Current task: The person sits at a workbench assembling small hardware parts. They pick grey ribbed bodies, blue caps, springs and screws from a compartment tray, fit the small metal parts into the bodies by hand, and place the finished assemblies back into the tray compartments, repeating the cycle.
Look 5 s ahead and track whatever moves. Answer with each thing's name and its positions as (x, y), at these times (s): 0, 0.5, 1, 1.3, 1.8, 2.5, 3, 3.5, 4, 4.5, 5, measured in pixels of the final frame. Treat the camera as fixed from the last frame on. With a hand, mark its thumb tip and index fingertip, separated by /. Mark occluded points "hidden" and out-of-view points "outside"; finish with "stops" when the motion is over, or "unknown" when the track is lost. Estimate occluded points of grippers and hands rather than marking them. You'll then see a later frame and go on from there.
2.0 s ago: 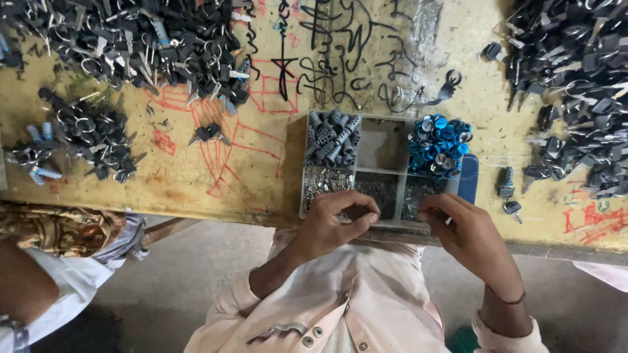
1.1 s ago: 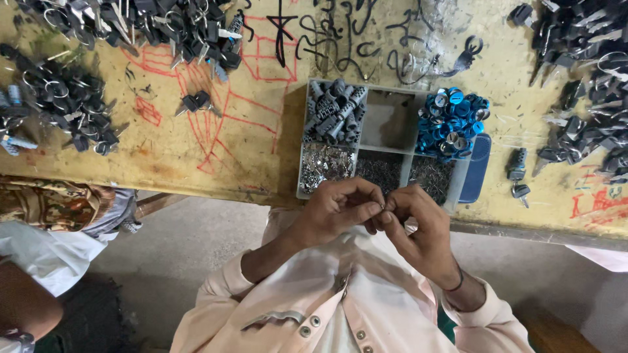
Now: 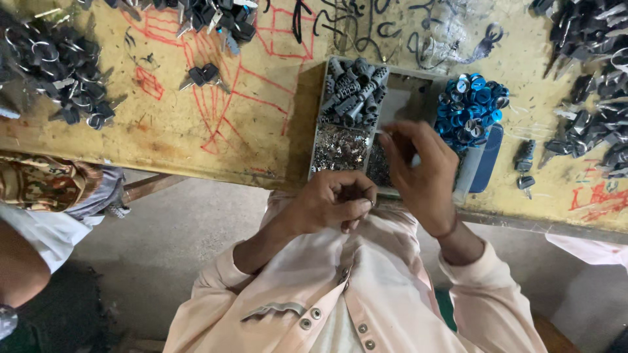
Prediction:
grey ribbed lock body: hidden (421, 95) (415, 135) (411, 158) (406, 197) (393, 202) (387, 212) (393, 208) (391, 211) (382, 206) (393, 212)
left hand: (367, 206)/(371, 204) (380, 199)/(384, 195) (377, 202)/(379, 196) (377, 199)/(379, 195) (390, 204)/(387, 203) (383, 206)/(375, 203) (373, 209)/(376, 202) (382, 208)/(374, 206) (378, 211)/(370, 211) (387, 217)/(383, 198) (379, 212)/(381, 203)
right hand: (382, 136)/(388, 123) (414, 131)/(418, 121) (423, 105)/(420, 89) (399, 191)/(400, 170) (416, 195)/(407, 183) (412, 209)/(395, 194) (388, 222)/(394, 204) (397, 209)/(402, 198) (399, 210)/(395, 199) (378, 221)/(390, 202) (386, 223)/(397, 203)

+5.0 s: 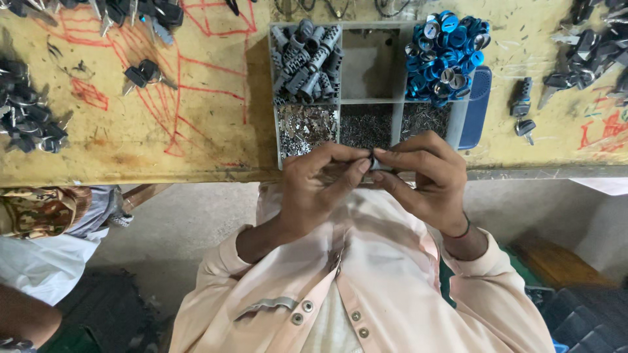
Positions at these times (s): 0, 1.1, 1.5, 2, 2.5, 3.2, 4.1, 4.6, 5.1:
blue metal cap: hidden hidden hidden hidden hidden hidden hidden (449, 86) (387, 170)
left hand: (363, 165)/(364, 155) (359, 155)/(368, 157) (356, 157)/(365, 155) (359, 163)/(364, 162) (360, 164)/(357, 164) (358, 172)/(357, 172) (364, 175)/(364, 162) (374, 184)/(380, 175) (371, 184)/(369, 176)
right hand: (374, 177)/(382, 152) (371, 159)/(386, 141) (371, 160)/(383, 143) (387, 159)/(381, 136) (381, 152)/(375, 143) (382, 166)/(374, 154) (432, 117)/(437, 102) (455, 86)/(466, 97) (399, 179)/(390, 163)

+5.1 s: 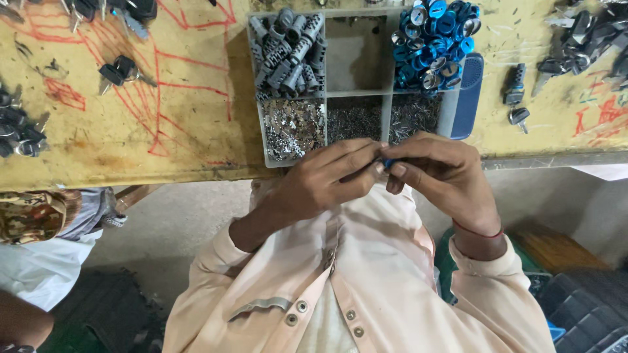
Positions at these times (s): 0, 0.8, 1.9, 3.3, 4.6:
grey ribbed lock body: (377, 161) (364, 162) hidden hidden hidden
blue metal cap: (387, 162) (373, 163) hidden hidden hidden
left hand: (370, 178)/(367, 169) (367, 167)/(373, 149) (302, 147)/(293, 134) (348, 143)/(355, 126) (370, 137)/(372, 130)
right hand: (399, 171)/(389, 155) (517, 127)/(551, 109) (391, 101)/(411, 60) (378, 125)/(360, 124) (405, 132)/(410, 117)

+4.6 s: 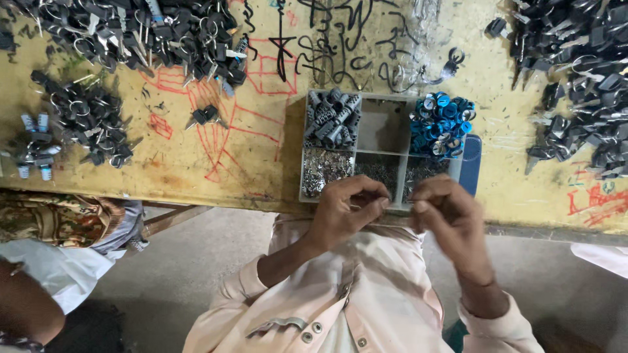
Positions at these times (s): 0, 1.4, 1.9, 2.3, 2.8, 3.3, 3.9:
left hand: (383, 203)/(384, 197) (360, 225)/(363, 222) (354, 217)/(355, 215) (357, 224)/(357, 219) (354, 218)/(358, 212) (362, 213)/(361, 210) (367, 205)/(361, 203)
right hand: (409, 202)/(414, 192) (333, 145)/(333, 133) (345, 153)/(348, 143) (331, 149)/(344, 126) (381, 204)/(380, 191) (386, 206)/(373, 186) (390, 208)/(378, 196)

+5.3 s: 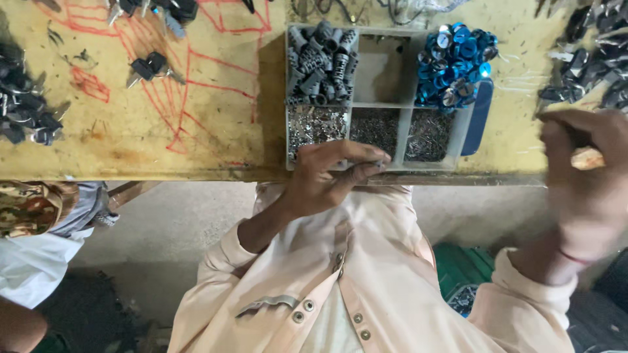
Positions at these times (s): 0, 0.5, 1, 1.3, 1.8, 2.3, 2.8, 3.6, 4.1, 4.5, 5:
grey ribbed lock body: (381, 164) (381, 167) (391, 169) (391, 168) (380, 166) (368, 163) (380, 167) (384, 158) (434, 132) (478, 107) (543, 72)
blue metal cap: hidden hidden (400, 166) (400, 168) (389, 166) (377, 165) (389, 170) (396, 160) (388, 158) (448, 121) (549, 60)
pair of black-headed keys: hidden hidden hidden hidden hidden hidden (549, 100) (477, 155) (418, 151) (480, 129) (527, 102)
left hand: (373, 170)/(376, 160) (376, 171)/(380, 163) (383, 187)/(389, 177) (382, 186)/(390, 175) (391, 183)/(395, 161) (384, 170)/(381, 155) (390, 174)/(394, 163) (392, 171)/(404, 155) (367, 174)/(386, 154) (391, 173)/(393, 126) (318, 142)/(319, 130)
right hand: (536, 141)/(542, 124) (471, 108)/(478, 107) (414, 177)/(407, 159) (417, 170)/(407, 155) (394, 175)/(395, 154) (577, 81)/(594, 70) (604, 91)/(592, 79) (486, 150)/(479, 151) (420, 162)/(417, 140) (483, 136)/(485, 108) (375, 147)/(378, 136)

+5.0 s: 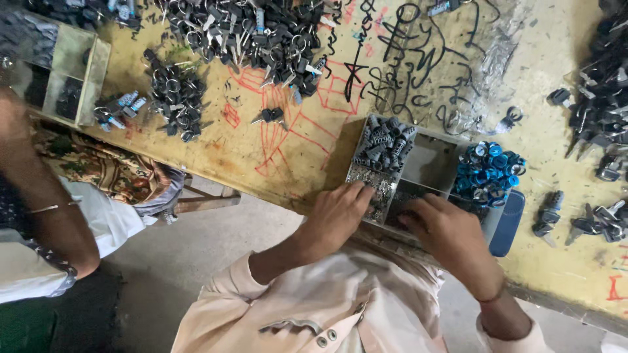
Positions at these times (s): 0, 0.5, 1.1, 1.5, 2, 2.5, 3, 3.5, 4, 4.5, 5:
left hand: (363, 206)/(366, 197) (370, 215)/(372, 204) (357, 215)/(364, 206) (368, 214)/(372, 207) (392, 216)/(394, 197) (418, 220)/(421, 214) (413, 220)/(419, 211) (408, 223)/(412, 221) (414, 232)/(417, 228) (415, 238)/(419, 236) (409, 241)/(415, 236)
right hand: (408, 221)/(413, 213) (406, 219)/(413, 212) (407, 224)/(413, 216) (417, 214)/(420, 206) (419, 218)/(424, 213) (438, 229)/(435, 226) (427, 226)/(421, 220) (451, 238)/(460, 233) (457, 235)/(464, 231) (421, 254)/(425, 246) (422, 254)/(423, 246)

